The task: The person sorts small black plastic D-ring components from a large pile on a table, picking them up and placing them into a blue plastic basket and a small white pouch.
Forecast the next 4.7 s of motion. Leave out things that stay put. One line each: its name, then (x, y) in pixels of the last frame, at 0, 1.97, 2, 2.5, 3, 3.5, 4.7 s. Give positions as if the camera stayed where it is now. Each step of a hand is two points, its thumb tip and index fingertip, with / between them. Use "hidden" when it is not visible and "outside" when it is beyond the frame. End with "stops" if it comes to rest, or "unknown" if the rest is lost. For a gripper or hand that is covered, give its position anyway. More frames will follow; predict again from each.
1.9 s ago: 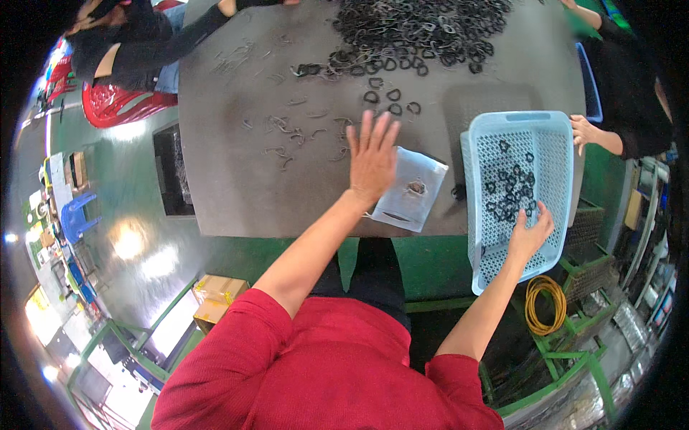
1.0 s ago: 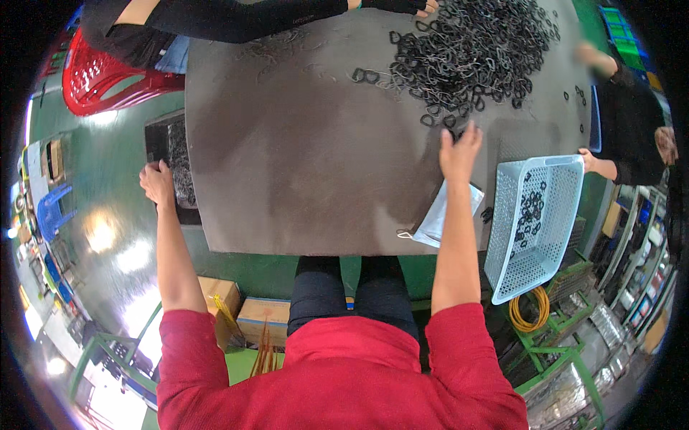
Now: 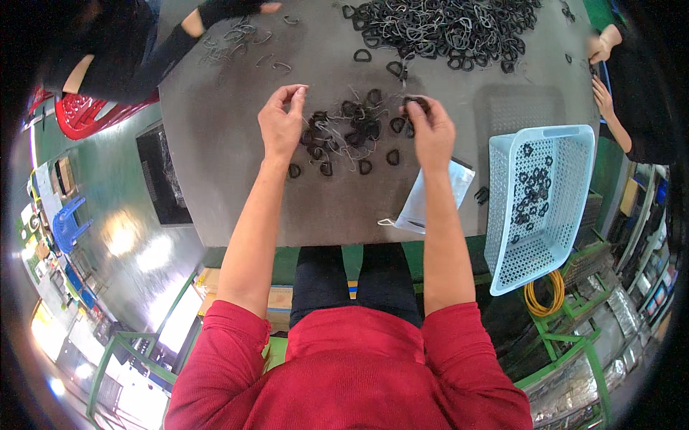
handful of black D-rings: hidden (372, 121) (372, 121) (365, 138) (367, 93) (359, 54) (322, 117)
left hand: (303, 91)/(303, 91) (393, 119)/(391, 116) (397, 124)/(392, 121) (371, 133)/(370, 128) (376, 94)/(364, 91) (367, 55)/(353, 41) (329, 92)/(339, 95)
right hand: (410, 106)/(412, 99) (420, 121)/(430, 112) (419, 121)/(429, 111) (421, 121)/(429, 118) (429, 113)/(438, 117) (374, 65)/(383, 64) (404, 118)/(411, 109)

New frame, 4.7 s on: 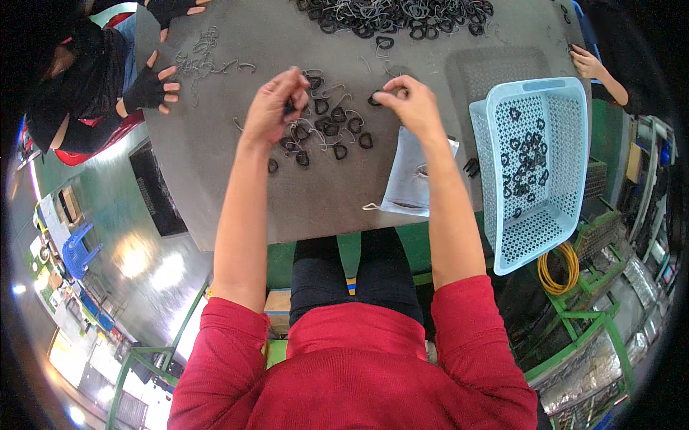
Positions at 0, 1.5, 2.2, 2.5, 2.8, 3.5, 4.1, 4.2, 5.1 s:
black plastic D-ring: (365, 141) (380, 156) hidden hidden hidden hidden hidden hidden hidden
black plastic D-ring: (303, 158) (303, 158) (303, 158) (303, 158) (303, 158) (313, 144) hidden hidden hidden
handful of black D-rings: (290, 105) (289, 131) (299, 130) (260, 158) (275, 165) (261, 172) (247, 180) (238, 175) (291, 109)
left hand: (292, 80)/(305, 82) (296, 103)/(302, 112) (315, 127)/(313, 128) (245, 130)/(251, 149) (295, 156)/(287, 155) (320, 145)/(304, 133) (242, 169)/(249, 167) (227, 163)/(240, 161) (295, 110)/(284, 102)
right hand: (377, 97)/(384, 87) (377, 148)/(385, 136) (344, 153)/(355, 140) (347, 127)/(347, 120) (340, 122)/(345, 110) (527, 167)/(545, 159) (289, 98)/(287, 80) (284, 82)/(286, 72) (355, 69)/(370, 66)

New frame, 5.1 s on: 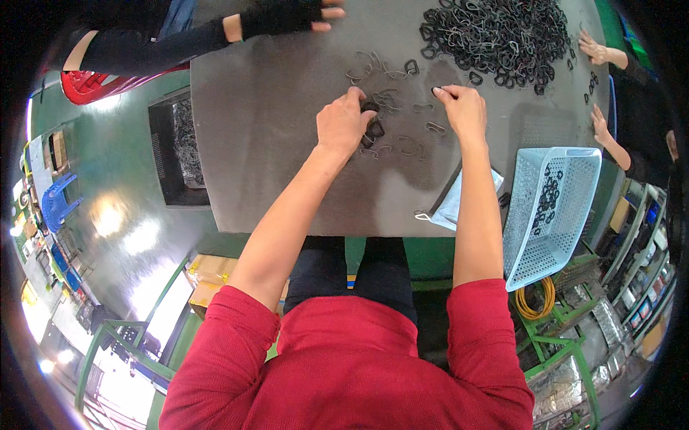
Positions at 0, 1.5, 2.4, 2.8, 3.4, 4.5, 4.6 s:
bunch of thin plastic scraps: (390, 118) (390, 118) (390, 118) (390, 118) (390, 118) (333, 135) (351, 136)
handful of black D-rings: (367, 107) (311, 127) (293, 163) (332, 157) (532, 212) hidden hidden
left hand: (372, 110)/(361, 99) (332, 117)/(324, 119) (299, 146)/(301, 143) (341, 163)/(331, 145) (537, 220)/(536, 207) (348, 133)/(343, 108) (404, 152)/(410, 127)
right hand: (437, 90)/(447, 91) (378, 129)/(387, 122) (369, 133)/(382, 123) (365, 127)/(379, 126) (553, 229)/(551, 233) (535, 197)/(540, 188) (537, 194)/(541, 185)

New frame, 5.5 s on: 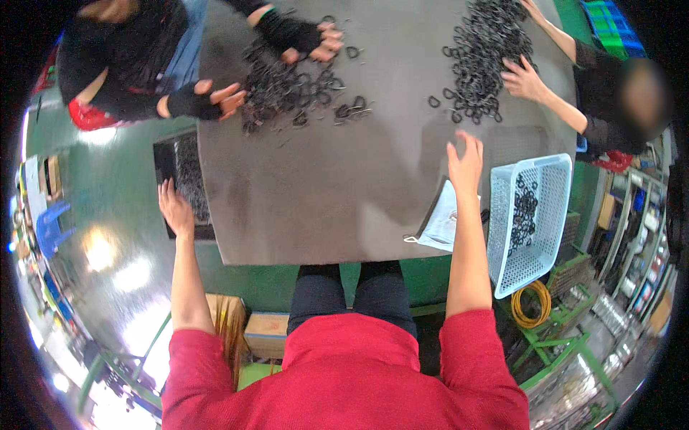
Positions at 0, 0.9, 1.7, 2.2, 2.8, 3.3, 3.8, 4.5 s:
tangled clump of black D-rings: hidden (437, 104) (438, 104) (454, 145) (452, 129) stops
handful of black D-rings: hidden hidden hidden hidden hidden hidden (426, 118) (437, 150)
left hand: (178, 192)/(171, 179) (374, 134)/(384, 111) (439, 102)/(431, 89) (438, 140)/(443, 128) (373, 138)/(378, 125) (355, 149)/(353, 145) (364, 100)/(358, 87) (367, 151)/(364, 151)
right hand: (451, 146)/(460, 134) (447, 105)/(454, 97) (444, 168)/(446, 151) (445, 146)/(449, 130) (467, 156)/(473, 142) (381, 86)/(383, 75) (419, 103)/(417, 103) (426, 150)/(431, 152)

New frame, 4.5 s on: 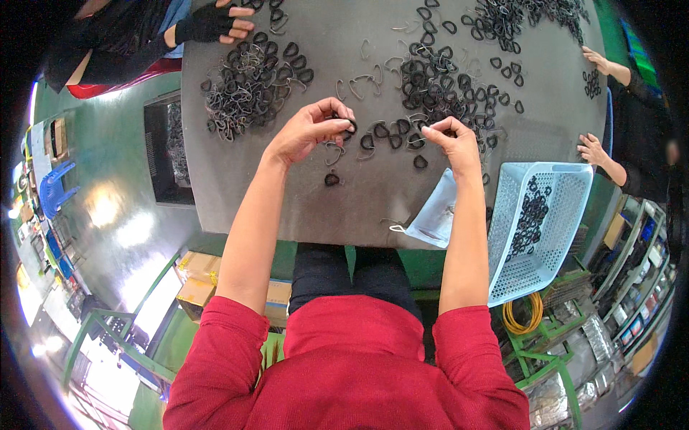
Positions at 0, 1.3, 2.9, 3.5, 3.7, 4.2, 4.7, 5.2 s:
handful of black D-rings: (342, 127) (348, 146) (361, 138) hidden hidden hidden hidden hidden
handful of black D-rings: (439, 131) (463, 167) (439, 166) (541, 218) hidden hidden hidden hidden
black plastic D-ring: (332, 178) (332, 178) (332, 178) (332, 178) (332, 178) (322, 177) (351, 181) hidden
left hand: (351, 124)/(349, 123) (363, 150)/(355, 146) (378, 143)/(367, 135) (545, 174)/(556, 152) (351, 151)/(346, 138) (326, 177)/(326, 167) (354, 151)/(362, 167) (395, 154)/(394, 161)
right hand: (425, 129)/(431, 132) (464, 158)/(450, 153) (423, 166)/(431, 165) (534, 213)/(545, 211) (378, 156)/(388, 153) (373, 151)/(382, 150) (381, 183)/(399, 166) (451, 175)/(478, 163)

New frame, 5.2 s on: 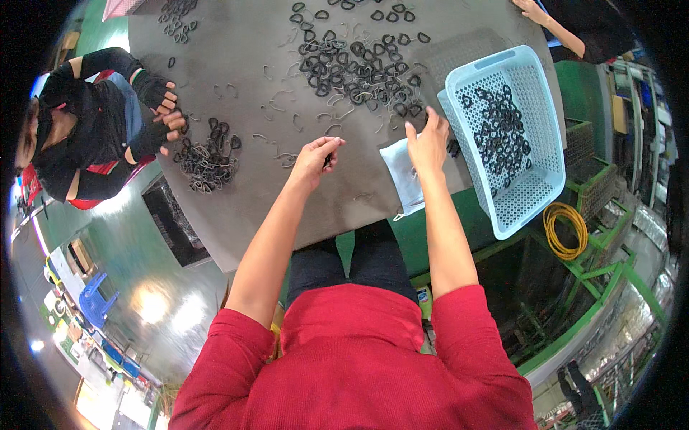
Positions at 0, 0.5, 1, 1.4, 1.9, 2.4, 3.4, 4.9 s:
handful of black D-rings: (327, 160) (299, 153) (268, 146) (243, 140) (258, 126) (278, 131) (267, 153) (262, 170)
handful of black D-rings: hidden hidden hidden (331, 93) (300, 84) (370, 126) (339, 90) hidden
left hand: (336, 138)/(341, 144) (282, 140)/(283, 141) (308, 105)/(298, 105) (232, 118)/(242, 127) (270, 118)/(267, 120) (286, 122)/(288, 132) (257, 133)/(270, 126) (253, 152)/(263, 142)
right hand: (398, 131)/(416, 107) (334, 114)/(334, 104) (335, 101)/(337, 90) (317, 88)/(321, 89) (299, 85)/(305, 81) (366, 128)/(374, 119) (324, 72)/(317, 83) (270, 162)/(275, 158)

